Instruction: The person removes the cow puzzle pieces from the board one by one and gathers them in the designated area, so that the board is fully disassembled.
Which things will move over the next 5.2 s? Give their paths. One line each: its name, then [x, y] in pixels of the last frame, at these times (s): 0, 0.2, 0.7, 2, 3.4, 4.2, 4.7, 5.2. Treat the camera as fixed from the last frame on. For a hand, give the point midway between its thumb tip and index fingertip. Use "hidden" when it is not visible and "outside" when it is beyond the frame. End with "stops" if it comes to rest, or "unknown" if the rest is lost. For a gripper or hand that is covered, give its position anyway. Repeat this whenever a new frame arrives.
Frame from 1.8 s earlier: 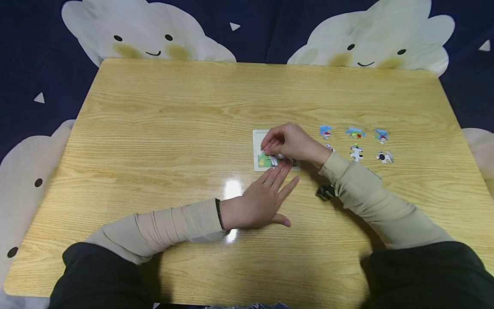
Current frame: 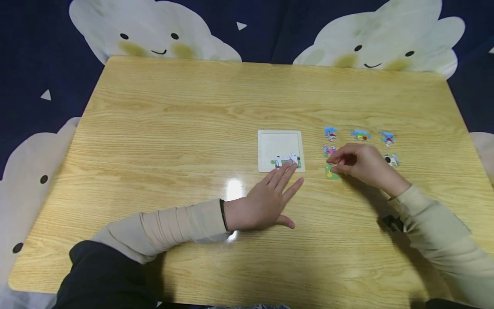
green puzzle piece with cow's front legs: [280, 161] [280, 161] [280, 161] [279, 161] [348, 161] [361, 175] stops
right hand: [333, 166] [333, 167] [311, 155] [278, 156] [350, 158] [362, 171] [333, 157] [298, 152]

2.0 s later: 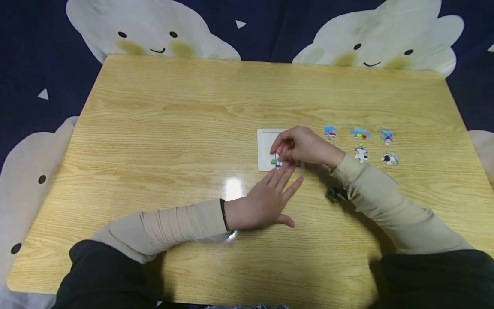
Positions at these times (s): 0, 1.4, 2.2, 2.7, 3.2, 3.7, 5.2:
green puzzle piece with cow's front legs: [279, 160] [348, 160] [361, 173] stops
white and green puzzle piece with cow's hind legs: [298, 164] [298, 164] [298, 164] [298, 164] [296, 160] [295, 158] [394, 175]
right hand: [278, 156] [350, 157] [362, 170] [333, 156] [298, 151] [297, 150] [396, 165]

